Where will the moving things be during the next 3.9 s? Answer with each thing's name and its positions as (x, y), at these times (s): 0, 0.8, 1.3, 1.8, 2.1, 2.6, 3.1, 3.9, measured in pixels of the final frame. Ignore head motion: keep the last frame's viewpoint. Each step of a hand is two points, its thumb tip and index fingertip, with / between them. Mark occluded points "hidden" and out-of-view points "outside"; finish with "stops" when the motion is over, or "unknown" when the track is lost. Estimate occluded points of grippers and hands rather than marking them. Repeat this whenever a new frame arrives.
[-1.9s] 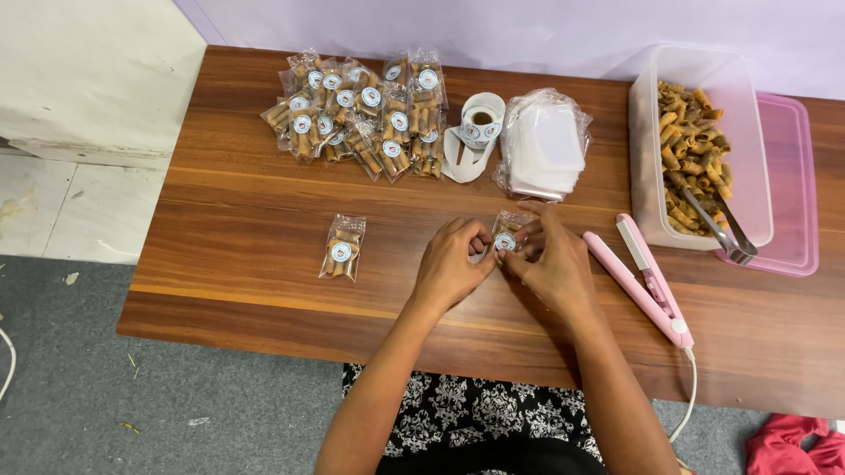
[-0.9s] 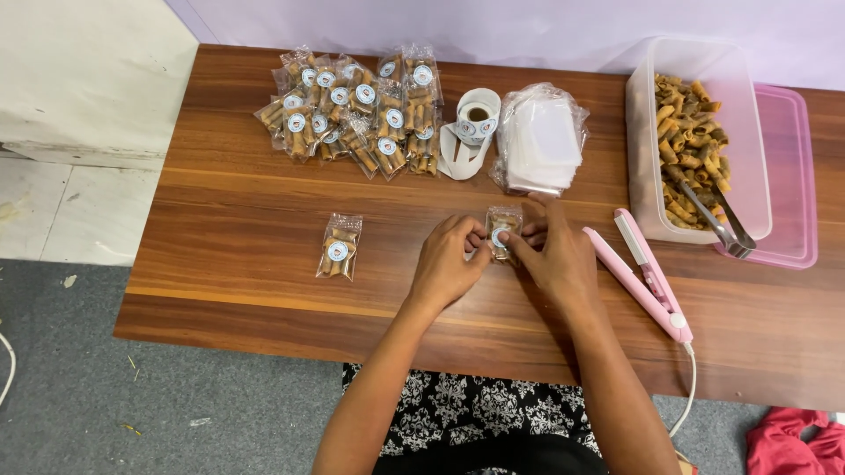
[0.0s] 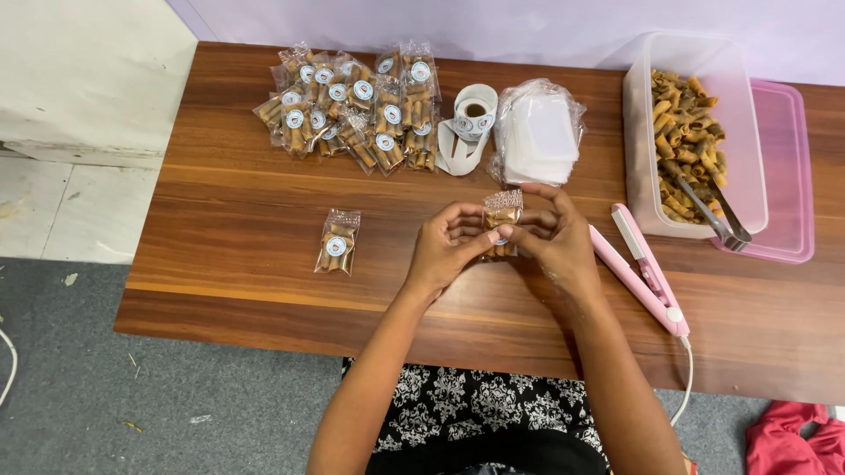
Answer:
clear snack packet with round label: (502, 226) (494, 236) (495, 232) (492, 226) (489, 225) (388, 219) (353, 237) (366, 233)
left hand: (500, 236)/(487, 209) (483, 216)/(478, 206) (489, 220)/(482, 204) (490, 223)/(479, 199) (486, 249)/(470, 198) (381, 250)/(363, 222) (370, 270)/(337, 239) (376, 270)/(340, 242)
right hand: (499, 230)/(523, 181) (491, 248)/(504, 201) (493, 240)/(507, 199) (500, 231)/(510, 196) (492, 229)/(503, 195) (394, 228)/(406, 195) (351, 242)/(359, 215) (388, 253)/(391, 235)

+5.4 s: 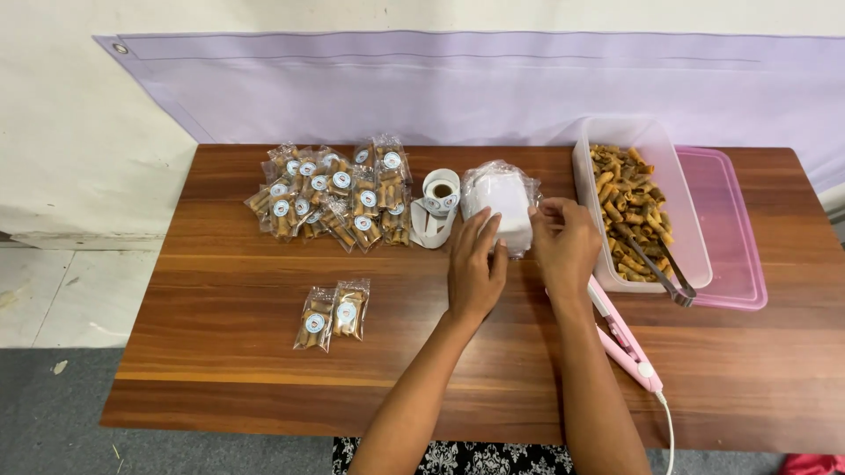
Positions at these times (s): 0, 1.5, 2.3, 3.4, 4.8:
small clear plastic bag: hidden (489, 295) (553, 320) (496, 268) (490, 272)
pink flat iron sealer: (618, 338) (618, 338) (650, 366) (672, 379) (672, 379)
left hand: (501, 239)/(501, 214) (507, 324)/(496, 305) (568, 352)/(555, 335) (507, 283)/(498, 267) (493, 276)/(480, 279)
right hand: (532, 210)/(546, 205) (571, 327)/(588, 312) (635, 380)/(677, 358) (489, 265)/(495, 258) (515, 263)/(514, 270)

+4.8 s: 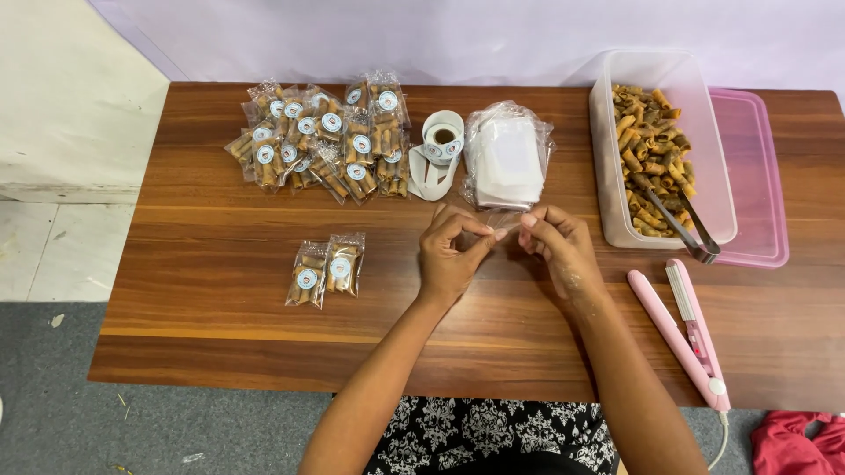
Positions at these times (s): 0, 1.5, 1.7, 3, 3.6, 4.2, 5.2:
small clear plastic bag: (499, 227) (513, 244) (510, 246) (500, 240) (501, 245) (507, 244) (498, 240)
left hand: (503, 231)/(489, 234) (512, 250)/(501, 229) (512, 252)/(504, 231) (515, 261)/(505, 224) (515, 257)/(491, 224) (513, 253)/(496, 221) (505, 235)/(495, 219)
right hand: (526, 217)/(525, 225) (530, 237)/(533, 233) (528, 243)/(520, 232) (526, 243)/(520, 232) (524, 243)/(520, 231) (547, 228)/(540, 227) (537, 225)/(528, 210)

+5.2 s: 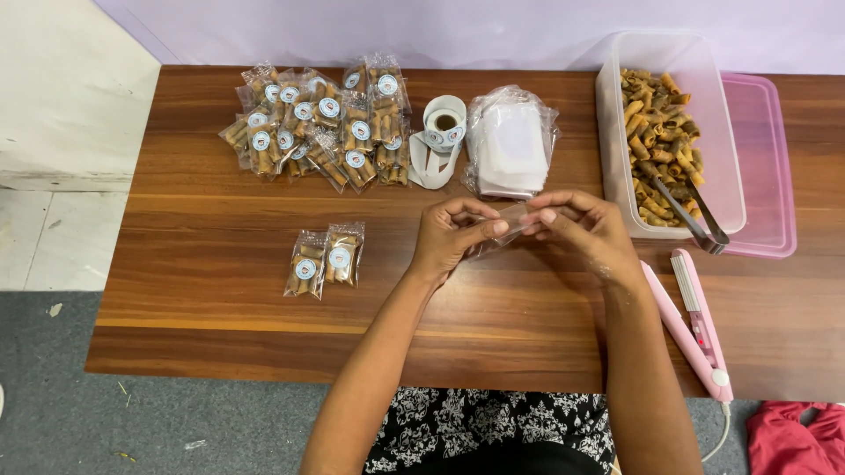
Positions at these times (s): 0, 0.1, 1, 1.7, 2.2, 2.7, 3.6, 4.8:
small clear plastic bag: (500, 230) (502, 230) (500, 232) (496, 238) (498, 243) (497, 249) (504, 241) (499, 246)
left hand: (508, 224)/(498, 207) (509, 230)/(499, 212) (507, 228)/(495, 209) (506, 228)/(494, 207) (508, 233)/(499, 211) (508, 235)/(502, 223) (515, 241)/(505, 222) (514, 243)/(505, 228)
right hand: (541, 214)/(532, 198) (542, 213)/(533, 198) (515, 240)/(523, 217) (510, 241)/(514, 223) (521, 236)/(524, 227) (514, 245)/(517, 222) (520, 240)/(522, 220) (519, 244)/(530, 226)

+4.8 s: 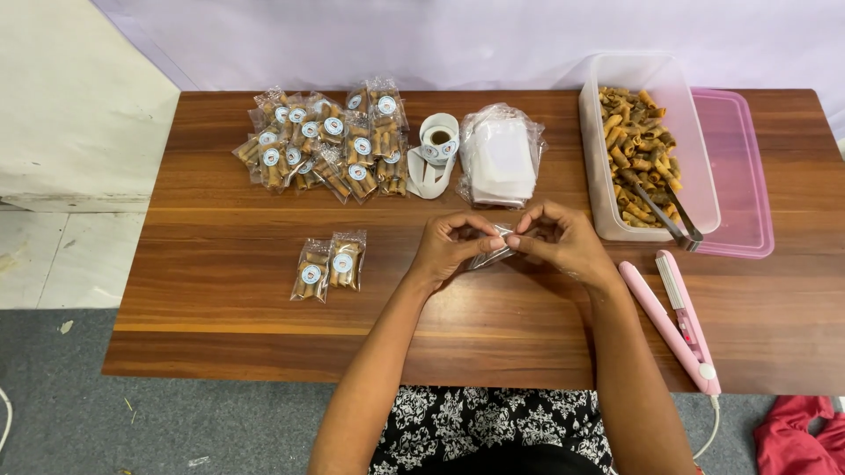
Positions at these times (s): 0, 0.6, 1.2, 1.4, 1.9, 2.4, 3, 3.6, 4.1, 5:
small clear plastic bag: (491, 248) (493, 245) (566, 245) (598, 253) (615, 256) (599, 257) (588, 251) (482, 233) (473, 243) (473, 248)
metal tongs: (664, 211) (664, 211) (664, 211) (683, 207) (707, 199) (674, 202) (720, 202) (620, 223) (575, 236) (534, 249)
small golden snack roll: hidden hidden hidden hidden hidden hidden hidden (542, 213) (501, 240) (466, 257)
left hand: (504, 245)/(496, 231) (506, 245)/(496, 236) (585, 244)/(572, 234) (617, 250)/(604, 240) (632, 251)/(618, 242) (616, 253)/(603, 243) (603, 245)/(590, 236) (501, 228)/(490, 218) (489, 244)/(479, 232) (482, 252)/(479, 229)
right hand: (509, 246)/(519, 229) (538, 254)/(545, 237) (668, 241)/(729, 215) (694, 235)/(729, 219) (701, 205)/(737, 193) (665, 205)/(689, 191) (727, 196)/(751, 194) (634, 219)/(651, 208) (581, 227)/(594, 219) (544, 251)/(555, 234)

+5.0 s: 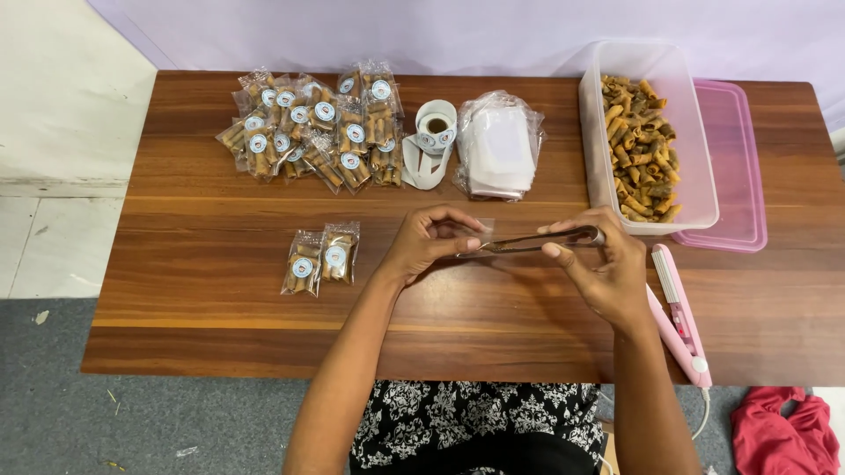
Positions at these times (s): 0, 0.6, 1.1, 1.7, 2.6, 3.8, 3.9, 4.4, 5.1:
small clear plastic bag: (471, 241) (469, 245) (476, 243) (485, 236) stops
metal tongs: (533, 243) (552, 242) (523, 243) (521, 237) (523, 248) (526, 249) (526, 251) (522, 255) (531, 244)
small golden snack roll: (465, 251) (490, 239) hidden hidden hidden hidden hidden hidden hidden
left hand: (480, 245)/(478, 221) (476, 242)/(479, 226) (473, 235)/(461, 188) (460, 212)/(483, 206) (460, 231)/(469, 196) (465, 227)/(478, 192) (463, 226)/(476, 191) (462, 231)/(481, 192) (461, 242)/(459, 176)
right hand: (545, 245)/(557, 228) (553, 249)/(568, 234) (539, 245)/(550, 234) (540, 239)/(553, 230) (536, 255)/(549, 239) (542, 256)/(557, 242) (541, 257)/(556, 244) (535, 261)/(548, 247) (548, 251)/(562, 236)

